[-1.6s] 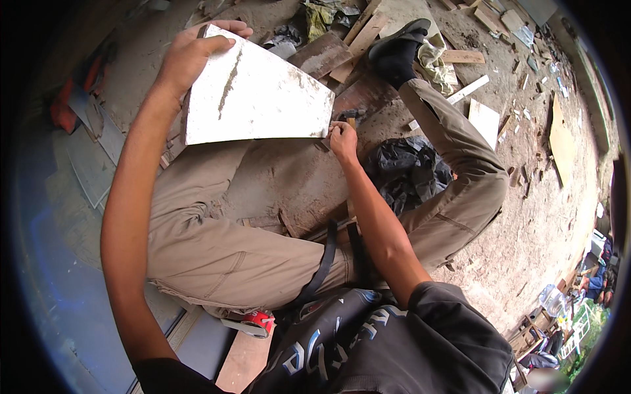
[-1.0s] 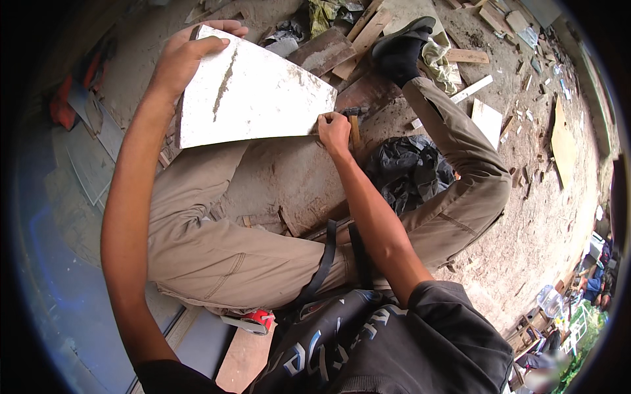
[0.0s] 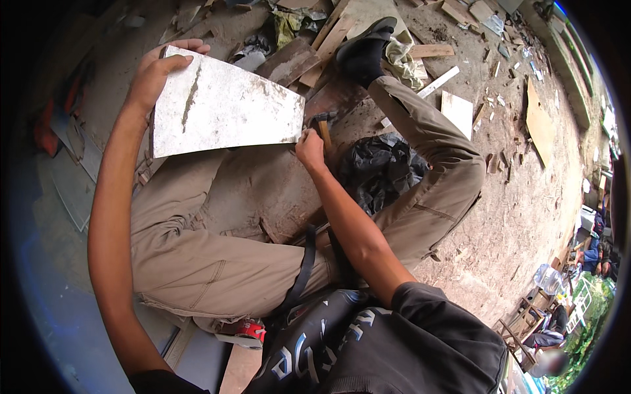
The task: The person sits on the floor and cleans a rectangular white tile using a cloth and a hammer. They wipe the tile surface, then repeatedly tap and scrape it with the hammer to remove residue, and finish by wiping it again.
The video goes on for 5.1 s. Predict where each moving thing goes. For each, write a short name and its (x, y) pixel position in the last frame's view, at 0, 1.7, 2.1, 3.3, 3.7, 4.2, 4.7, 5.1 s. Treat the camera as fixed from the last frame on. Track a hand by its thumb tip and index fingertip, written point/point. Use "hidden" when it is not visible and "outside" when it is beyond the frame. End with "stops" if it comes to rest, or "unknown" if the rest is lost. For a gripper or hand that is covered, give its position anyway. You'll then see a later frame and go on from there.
white rectangular tile: (225, 105) (219, 108) (229, 109) (218, 109) (213, 110) (216, 108) (212, 110) (205, 106)
cream cloth rag: (400, 59) (400, 59) (402, 45) (267, 69) (177, 82) (153, 50) (243, 59) (221, 90)
left hand: (186, 58)/(202, 45) (184, 63)/(197, 49) (188, 57)/(202, 50) (177, 37)/(206, 59) (166, 43)/(201, 58) (180, 44)/(208, 54) (153, 42)/(193, 58) (161, 41)/(193, 56)
right hand: (303, 134)/(304, 133) (307, 128)/(307, 133) (395, 65)/(401, 64) (221, 126)/(232, 123) (190, 142)/(192, 130) (197, 106)/(200, 94) (248, 98)/(254, 88) (281, 87)/(267, 84)

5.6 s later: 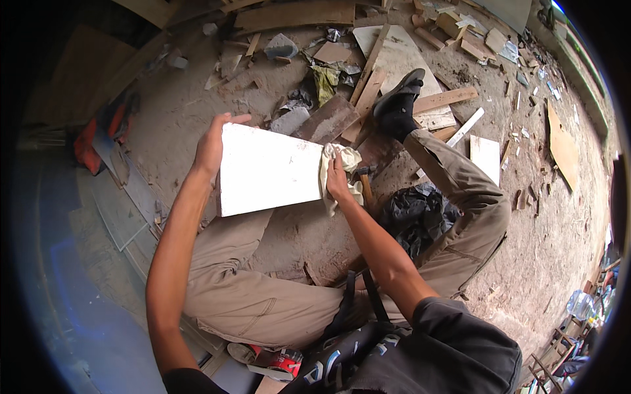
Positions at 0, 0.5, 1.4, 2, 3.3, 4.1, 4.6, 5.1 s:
white rectangular tile: (270, 170) (251, 174) (253, 171) (255, 171) (255, 168) (261, 166) (258, 167) (264, 164)
cream cloth rag: (341, 169) (338, 162) (334, 170) (310, 173) (292, 181) (287, 195) (288, 197) (287, 209)
left hand: (224, 115)/(246, 121) (203, 125)/(227, 129) (208, 118)/(231, 122) (210, 122)/(232, 125) (219, 113)/(243, 118) (226, 110)/(249, 115) (223, 111)/(248, 116) (237, 105)/(262, 112)
right hand: (319, 158)/(325, 147) (305, 161)/(308, 150) (346, 154)/(327, 147) (280, 169)/(288, 160) (286, 166)/(293, 158) (296, 162)/(297, 163) (287, 164)/(296, 162) (290, 164)/(301, 165)

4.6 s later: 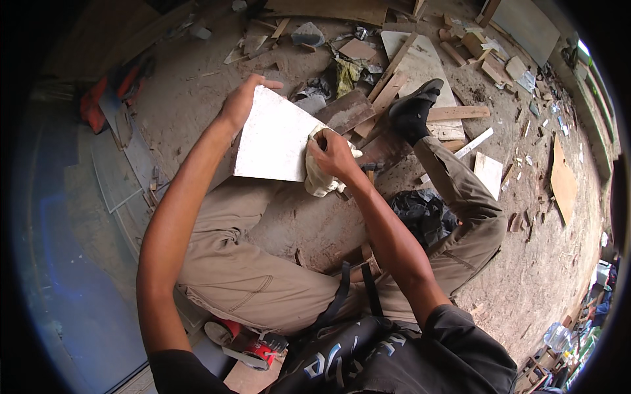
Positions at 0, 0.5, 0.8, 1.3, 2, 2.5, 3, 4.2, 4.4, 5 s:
white rectangular tile: (282, 139) (290, 137) (292, 138) (297, 138) (297, 137) (294, 136) (293, 137) (294, 135) (293, 136) (289, 138)
cream cloth rag: (321, 165) (323, 174) (341, 172) (330, 172) (329, 174) (329, 169) (333, 171) (324, 164) stops
left hand: (261, 77)/(282, 88) (277, 73)/(298, 86) (287, 73)/(305, 86) (296, 71)/(311, 84) (296, 69)/(311, 84) (292, 69)/(308, 82) (296, 68)/(313, 84) (294, 71)/(311, 84) (292, 71)/(310, 85) (286, 71)/(305, 84)
right hand: (310, 143)/(318, 144) (313, 143)/(323, 147) (326, 148)/(330, 139) (326, 144)/(329, 145) (333, 152)/(332, 147) (330, 146)/(330, 137) (333, 149)/(328, 136) (335, 135)/(336, 136) (334, 142)/(335, 135) (323, 147)/(332, 133)

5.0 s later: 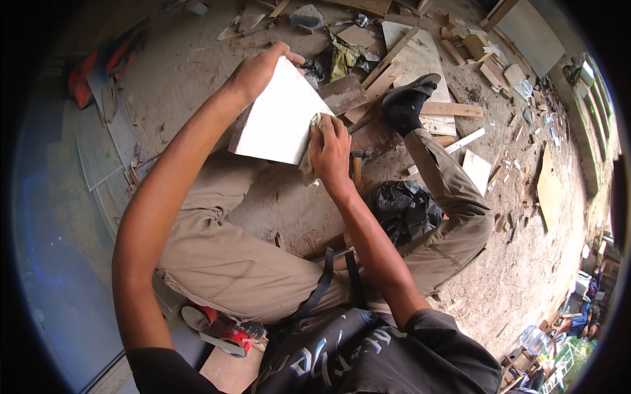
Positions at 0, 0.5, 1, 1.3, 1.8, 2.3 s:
white rectangular tile: (282, 116) (284, 117) (309, 123) (301, 121) stops
cream cloth rag: (312, 150) (313, 158) (331, 176) (340, 153) (335, 142) (329, 146)
left hand: (286, 46)/(304, 63) (290, 47)/(306, 64) (331, 58)/(338, 72) (313, 48)/(323, 65) (311, 46)/(322, 64) (306, 46)/(320, 63)
right hand: (316, 129)/(326, 116) (318, 123)/(324, 126) (343, 133)/(336, 139) (339, 143)/(346, 131) (335, 136)/(327, 121) (329, 120)/(329, 121)

